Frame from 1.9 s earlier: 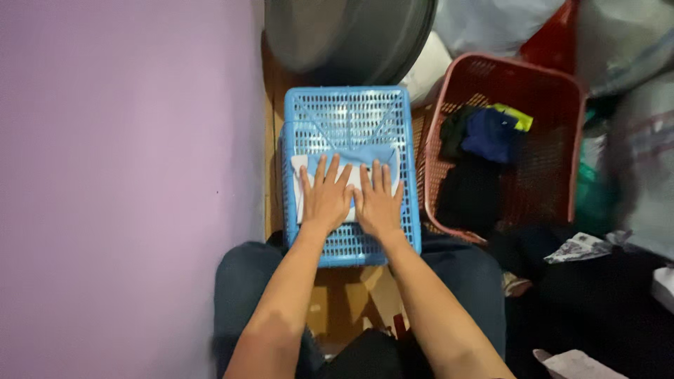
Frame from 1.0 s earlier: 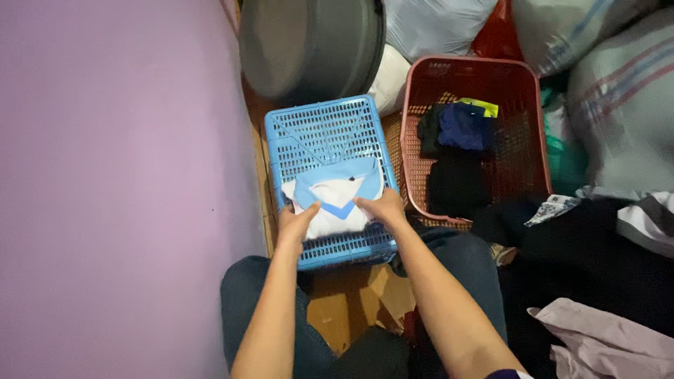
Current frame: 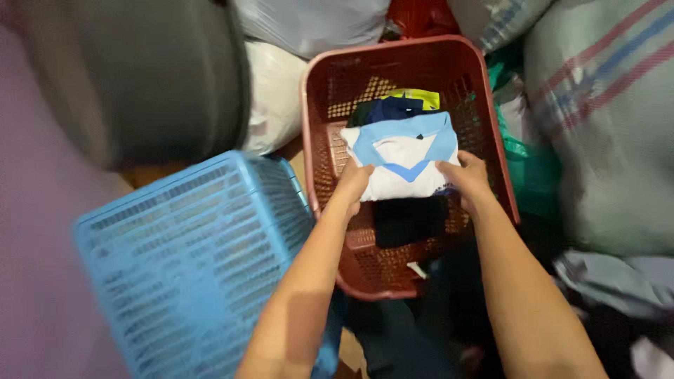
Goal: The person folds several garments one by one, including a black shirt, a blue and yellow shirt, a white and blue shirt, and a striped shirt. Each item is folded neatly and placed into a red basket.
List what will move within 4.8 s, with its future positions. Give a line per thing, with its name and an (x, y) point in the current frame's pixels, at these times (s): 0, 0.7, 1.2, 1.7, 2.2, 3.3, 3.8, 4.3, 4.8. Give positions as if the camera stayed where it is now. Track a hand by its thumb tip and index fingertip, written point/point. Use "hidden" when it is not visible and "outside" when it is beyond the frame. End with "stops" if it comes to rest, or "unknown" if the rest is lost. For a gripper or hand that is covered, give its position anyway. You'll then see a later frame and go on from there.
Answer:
white shirt with blue collar: (402, 156) (407, 117) (409, 124) stops
left hand: (376, 162)/(372, 143) (382, 143)/(393, 114) (390, 145)/(402, 115) (420, 234)/(423, 196) outside outside outside outside unknown
right hand: (437, 164)/(440, 154) (423, 148)/(425, 123) (416, 155)/(418, 126) (419, 220)/(425, 199) outside outside outside outside unknown

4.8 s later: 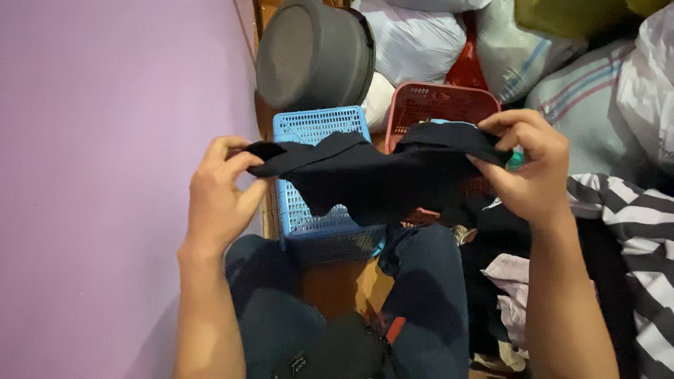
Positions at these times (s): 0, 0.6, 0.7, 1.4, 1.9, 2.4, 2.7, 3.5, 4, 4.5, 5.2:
black shorts: (374, 177) (327, 184) (326, 187) (327, 185) (330, 181) (335, 205) (337, 165) (324, 160) stops
left hand: (270, 174)/(263, 159) (294, 165)/(282, 141) (304, 197)/(300, 180) (295, 227)/(299, 213) (264, 208)/(258, 194) (261, 175)/(266, 160) (282, 158)/(280, 144) (288, 198)/(283, 187) (291, 180)/(272, 181) (288, 167)/(279, 165) (272, 153)/(258, 148)
right hand: (475, 152)/(504, 154) (371, 151)/(379, 126) (358, 181)/(366, 164) (371, 207)/(377, 199) (401, 196)/(405, 196) (411, 151)/(403, 144) (411, 99)/(404, 92) (343, 214)/(346, 201) (376, 198)/(383, 191) (372, 156)/(386, 140) (380, 119)/(383, 130)

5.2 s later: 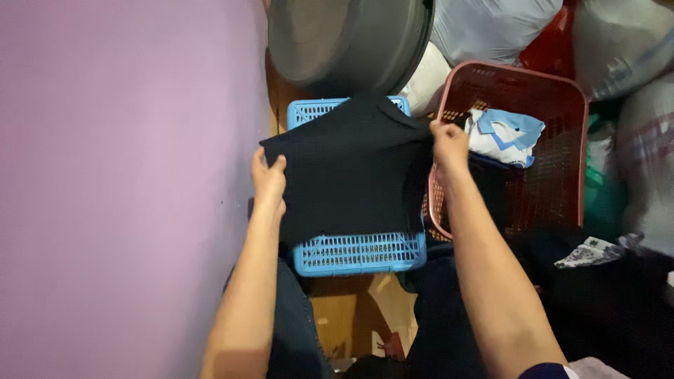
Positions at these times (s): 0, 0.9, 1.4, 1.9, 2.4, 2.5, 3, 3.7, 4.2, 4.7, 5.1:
black shorts: (351, 174) (352, 200) (348, 201) (356, 201) (380, 193) (385, 195) (394, 201) (365, 203) (368, 203) (364, 212) (365, 214)
left hand: (283, 155)/(266, 144) (293, 212)/(277, 205) (299, 206)/(282, 197) (317, 203)/(300, 189) (371, 213)/(371, 199) (365, 213)/(364, 200) (371, 191)/(354, 162) (346, 213)/(322, 194) (348, 206)/(315, 186) (347, 217)/(327, 203) (347, 219)/(318, 197)
right hand: (431, 119)/(433, 135) (424, 205)/(436, 203) (405, 176)/(421, 157) (343, 202)/(341, 185) (393, 212)/(402, 189) (403, 210)/(406, 190) (411, 207)/(433, 205) (391, 215)/(414, 185) (379, 216)/(400, 189) (383, 218)/(403, 209) (392, 217)/(404, 195)

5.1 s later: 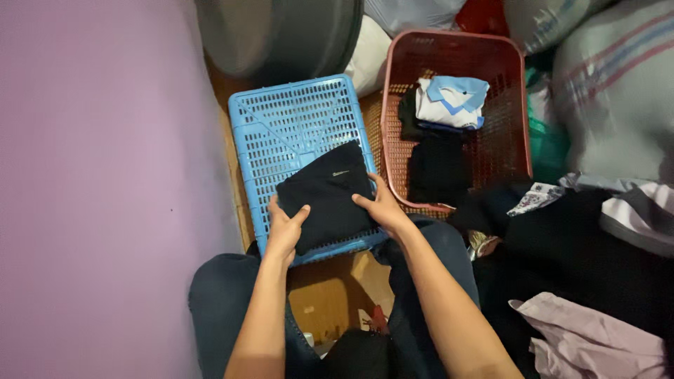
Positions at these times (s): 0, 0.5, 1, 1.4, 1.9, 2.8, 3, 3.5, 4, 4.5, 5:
black shorts: (327, 198) (327, 190) (330, 193) (335, 187) (440, 142) (445, 160) stops
black and white striped shirt: (640, 216) (640, 216) (640, 216) (640, 216) (640, 216) (640, 216) (640, 216) (640, 216) (640, 216) (640, 216) outside
left hand: (309, 206)/(277, 188) (297, 209)/(268, 189) (308, 218)/(306, 192) (316, 209)/(304, 171) (417, 163)/(411, 128) (425, 186)/(433, 166) (425, 201)/(435, 182) (426, 197)/(438, 178) (448, 163)/(456, 141) (552, 266)/(594, 231) outside
right hand: (354, 196)/(363, 173) (358, 196)/(368, 157) (360, 193)/(370, 166) (372, 186)/(369, 180) (470, 148)/(464, 141) (458, 193)/(461, 174) (447, 203)/(449, 178) (447, 202)/(451, 177) (450, 153)/(454, 146) (559, 271)/(599, 245) outside

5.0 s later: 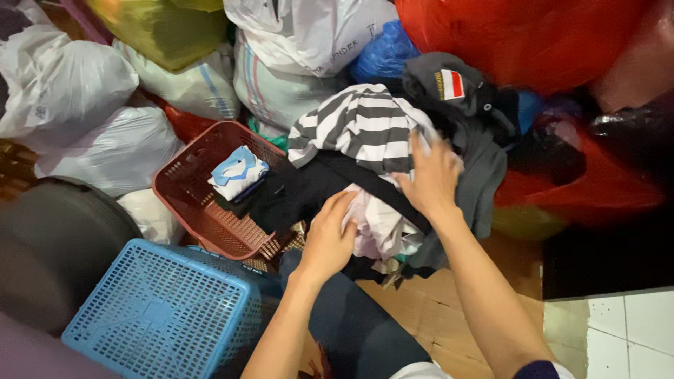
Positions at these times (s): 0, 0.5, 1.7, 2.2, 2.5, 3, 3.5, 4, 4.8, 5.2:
black and white striped shirt: (363, 128) (339, 157) (241, 287) (234, 312) (221, 310) (144, 274) (192, 299) (213, 309) (211, 314) (176, 294)
left hand: (353, 222)/(353, 193) (343, 185)/(340, 178) (143, 325)/(147, 320) (175, 336)/(166, 321) (116, 349)/(114, 333) outside outside/(97, 359) outside outside (32, 333)/(25, 322)
right hand: (398, 173)/(412, 141) (362, 233)/(367, 233) (233, 230)/(228, 232) (186, 297)/(168, 289) (231, 343)/(205, 331) (108, 210)/(126, 209) (176, 347)/(172, 337) outside (194, 268)/(194, 273) (119, 258)/(110, 257)

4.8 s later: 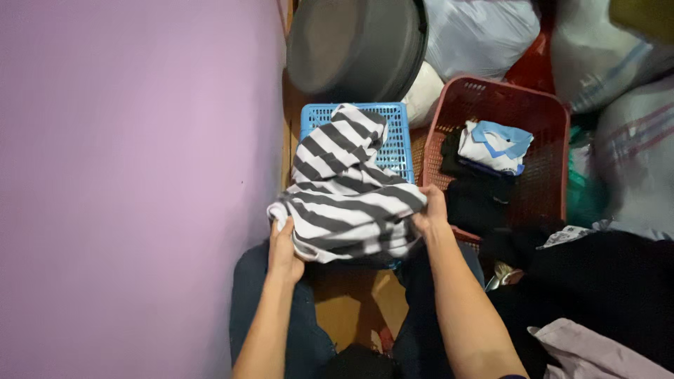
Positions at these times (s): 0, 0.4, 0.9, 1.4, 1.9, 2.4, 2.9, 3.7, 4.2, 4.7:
black and white striped shirt: (345, 195) (359, 161) (376, 133) (347, 182) (351, 193) (359, 199) (362, 205) (385, 29) (356, 174) (361, 148)
left hand: (295, 219)/(295, 206) (332, 107)/(333, 91) (270, 151)/(268, 141) (262, 187)/(262, 186) (278, 205)/(266, 204) (301, 144)/(295, 143) (312, 163)/(304, 148) (276, 33)/(272, 25) (299, 237)/(295, 221) (283, 149)/(275, 138)
right hand: (410, 183)/(402, 183) (414, 125)/(406, 115) (443, 171)/(433, 169) (418, 213)/(425, 198) (412, 163)/(416, 152) (405, 143)/(407, 133) (426, 164)/(420, 157) (470, 60)/(473, 31) (437, 228)/(430, 221) (452, 152)/(450, 135)

